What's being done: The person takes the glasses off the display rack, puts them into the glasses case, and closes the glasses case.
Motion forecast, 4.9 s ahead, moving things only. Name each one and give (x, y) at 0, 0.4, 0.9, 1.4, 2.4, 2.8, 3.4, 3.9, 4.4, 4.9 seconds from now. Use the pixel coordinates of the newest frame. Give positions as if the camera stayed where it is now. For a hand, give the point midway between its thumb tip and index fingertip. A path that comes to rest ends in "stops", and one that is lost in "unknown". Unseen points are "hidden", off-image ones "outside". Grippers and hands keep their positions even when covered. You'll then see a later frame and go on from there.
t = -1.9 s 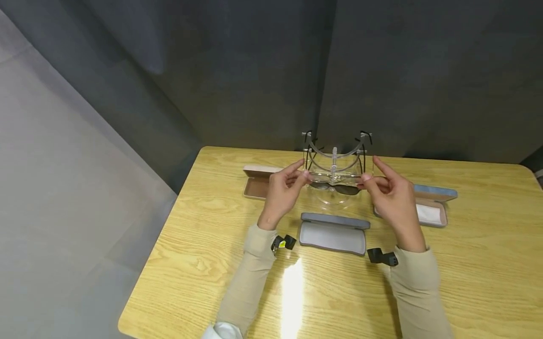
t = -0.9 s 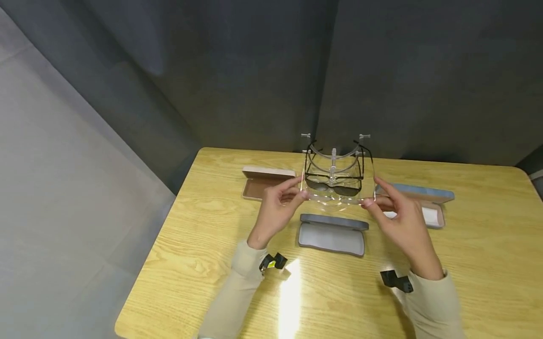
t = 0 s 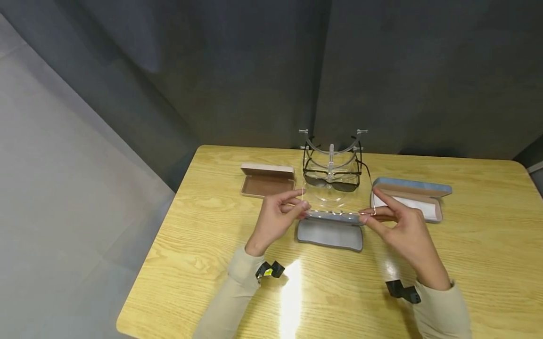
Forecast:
left hand: (314, 197) (316, 200) (315, 201) (314, 201) (312, 202) (313, 202) (313, 202) (317, 205) (320, 211) (320, 215)
right hand: (371, 202) (371, 202) (369, 203) (367, 204) (364, 215) (364, 216) (363, 216) (364, 216) (367, 216) (368, 218)

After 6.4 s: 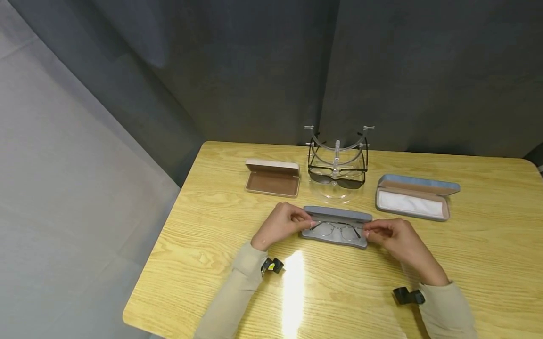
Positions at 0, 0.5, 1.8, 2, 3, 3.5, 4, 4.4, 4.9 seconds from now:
left hand: (322, 222) (321, 222) (316, 219) (316, 219) (315, 205) (315, 209) (315, 213) (315, 215) (313, 225)
right hand: (368, 230) (367, 231) (367, 231) (369, 229) (372, 214) (371, 216) (371, 219) (370, 221) (367, 227)

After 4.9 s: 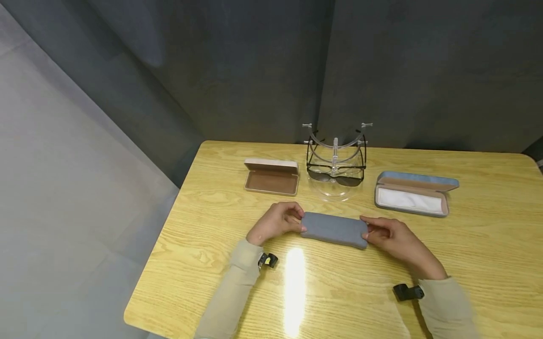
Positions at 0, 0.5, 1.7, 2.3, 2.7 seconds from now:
left hand: (312, 223) (310, 224) (305, 176) (310, 165) (312, 163)
right hand: (367, 224) (366, 225) (372, 191) (373, 170) (373, 162)

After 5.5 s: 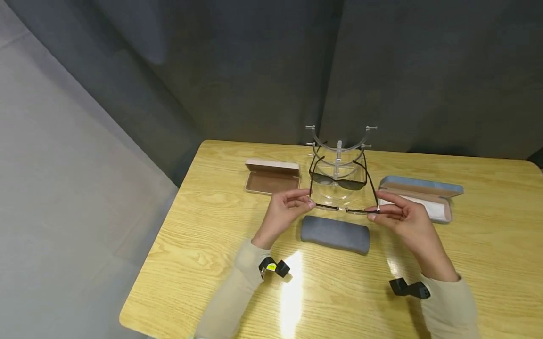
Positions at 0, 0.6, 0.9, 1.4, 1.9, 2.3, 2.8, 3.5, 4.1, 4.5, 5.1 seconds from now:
black-framed clear glasses: (343, 208) (345, 211) (345, 211) (342, 212) (340, 213) (338, 214) (340, 215) (360, 216) (403, 210) (419, 202) (422, 202)
left hand: (320, 198) (319, 202) (319, 203) (318, 202) (317, 201) (317, 201) (320, 207) (339, 215) (377, 204) (391, 193) (396, 191)
right hand: (376, 201) (375, 204) (374, 207) (373, 212) (371, 215) (369, 217) (370, 216) (393, 213) (434, 208) (449, 200) (451, 201)

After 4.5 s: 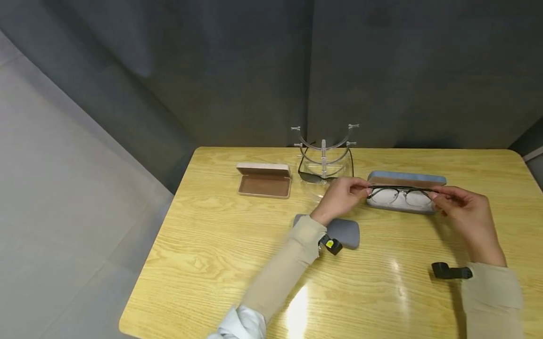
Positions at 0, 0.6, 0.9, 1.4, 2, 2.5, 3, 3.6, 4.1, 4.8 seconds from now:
left hand: (376, 188) (382, 186) (381, 187) (384, 190) (382, 194) (378, 184) (381, 178) (383, 177) (383, 186) (383, 192)
right hand: (431, 192) (435, 193) (432, 195) (430, 195) (438, 195) (448, 183) (440, 183) (440, 182) (437, 192) (437, 198)

